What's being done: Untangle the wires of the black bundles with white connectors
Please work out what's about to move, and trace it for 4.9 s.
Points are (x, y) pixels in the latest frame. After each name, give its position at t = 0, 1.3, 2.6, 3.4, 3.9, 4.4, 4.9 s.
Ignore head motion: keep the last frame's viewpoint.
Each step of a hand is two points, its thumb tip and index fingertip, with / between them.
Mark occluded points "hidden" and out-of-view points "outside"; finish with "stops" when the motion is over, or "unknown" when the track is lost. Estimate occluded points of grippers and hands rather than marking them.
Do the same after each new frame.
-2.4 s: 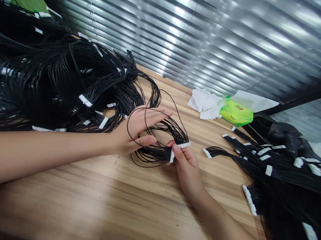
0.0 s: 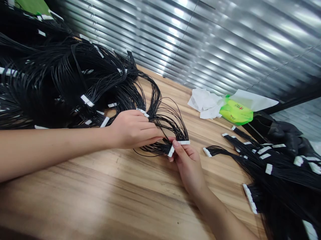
black wire bundle with white connectors: (167, 128) (165, 131) (144, 146) (184, 82) hidden hidden hidden
black wire bundle with white connectors: (231, 155) (231, 155) (231, 155) (231, 155) (231, 155) (231, 155) (238, 156)
left hand: (161, 138)/(159, 135) (163, 140)/(164, 136) (147, 91)/(159, 96) (160, 150)/(161, 125) (159, 158)/(164, 151) (158, 152)/(161, 150) (160, 146)/(166, 142)
right hand: (175, 140)/(166, 140) (170, 141)/(164, 146) (164, 151)/(156, 155) (233, 82)/(223, 89) outside (135, 129)/(146, 150) (223, 162)/(220, 148)

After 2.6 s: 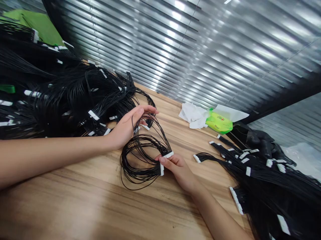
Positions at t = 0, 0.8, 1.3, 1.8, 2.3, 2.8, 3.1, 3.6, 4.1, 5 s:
black wire bundle with white connectors: (143, 153) (174, 102) hidden hidden hidden hidden hidden hidden hidden hidden
black wire bundle with white connectors: (217, 160) (217, 160) (217, 160) (217, 160) (223, 161) (218, 174) (182, 166) (183, 158) (165, 141) (171, 143)
left hand: (146, 108)/(155, 111) (156, 158)/(157, 136) (155, 166)/(160, 159) (154, 160)/(157, 158) (157, 154)/(162, 151) (157, 156)/(162, 151) (157, 170)/(164, 149) (155, 146)/(152, 144) (155, 136)/(155, 140) (162, 154)/(165, 129)
right hand: (160, 157)/(153, 162) (207, 104)/(201, 108) (38, 75)/(31, 82) (137, 138)/(144, 157) (212, 167)/(208, 154) (193, 187)/(191, 162) (173, 179)/(175, 154) (198, 195)/(203, 201) (159, 151)/(153, 152) (160, 159)/(157, 154)

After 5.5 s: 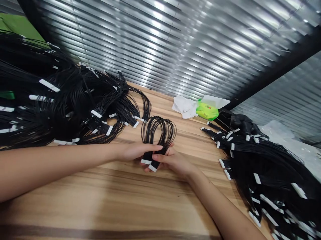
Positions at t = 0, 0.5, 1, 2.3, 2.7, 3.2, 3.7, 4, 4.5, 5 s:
black wire bundle with white connectors: (159, 137) (157, 138) (144, 120) (145, 122) (163, 116) (164, 116) (171, 114) (174, 112) (171, 117) (167, 119)
left hand: (166, 146)/(171, 155) (168, 152)/(168, 174) (157, 131)/(165, 132) (162, 135)/(168, 138) (159, 130)/(157, 140) (159, 130)/(153, 135) (156, 128)/(148, 134) (144, 116)/(140, 127) (149, 139)/(154, 145) (156, 136)/(155, 144)
right hand: (152, 157)/(144, 158) (156, 154)/(150, 160) (157, 143)/(151, 145) (153, 148)/(147, 154) (167, 139)/(162, 144) (169, 137)/(166, 142) (175, 135)/(172, 138) (176, 135)/(172, 138) (173, 140)/(167, 145) (170, 141)/(165, 147)

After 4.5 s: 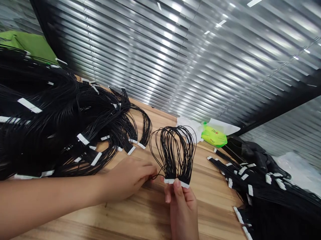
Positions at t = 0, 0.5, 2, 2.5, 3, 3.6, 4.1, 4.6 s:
black wire bundle with white connectors: (176, 152) (171, 154) (174, 152) (168, 153) (178, 151) (171, 152) (172, 152) (176, 152)
left hand: (146, 173)/(152, 182) (154, 172)/(153, 181) (146, 148)/(144, 154) (152, 150)/(153, 145) (147, 158)/(153, 164) (149, 156)/(153, 159) (154, 159)/(157, 160) (155, 161)/(158, 158)
right hand: (176, 180)/(168, 184) (173, 181)/(166, 187) (175, 177)/(170, 180) (174, 189)/(166, 196) (179, 183)/(173, 189) (173, 185)/(169, 191) (173, 185)/(168, 190) (176, 178)/(172, 180)

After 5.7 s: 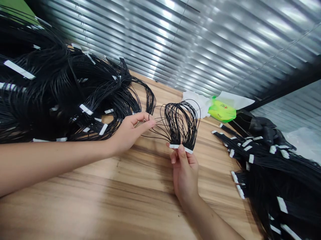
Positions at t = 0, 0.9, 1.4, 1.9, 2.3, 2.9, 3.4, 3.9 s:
black wire bundle with white connectors: (181, 124) (178, 121) (169, 124) (163, 126) (159, 127) (159, 126) (154, 128) (153, 132)
left hand: (155, 121)/(151, 128) (144, 126)/(158, 126) (158, 129)/(159, 117) (157, 125)/(160, 122) (156, 130)/(161, 131) (159, 134)/(161, 138) (164, 136)/(163, 140) (164, 141)/(163, 145)
right hand: (180, 145)/(175, 148) (181, 149)/(176, 156) (173, 155)/(168, 157) (170, 155)/(165, 157) (168, 155)/(162, 156) (168, 155)/(161, 157) (164, 156)/(157, 160) (162, 162)/(157, 164)

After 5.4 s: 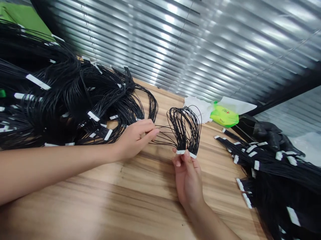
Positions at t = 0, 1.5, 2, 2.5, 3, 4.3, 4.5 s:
black wire bundle with white connectors: (184, 129) (168, 131) (182, 130) (177, 131) (177, 131) (176, 131) (170, 132)
left hand: (159, 130)/(149, 141) (159, 134)/(160, 136) (162, 141)/(162, 137) (163, 144)/(166, 141) (164, 144)/(161, 141) (155, 130)/(151, 132) (153, 129)/(157, 130)
right hand: (186, 150)/(182, 154) (176, 160)/(170, 161) (183, 153)/(178, 155) (180, 153)/(176, 156) (180, 152)/(175, 156) (182, 160)/(178, 162) (177, 163)/(173, 163)

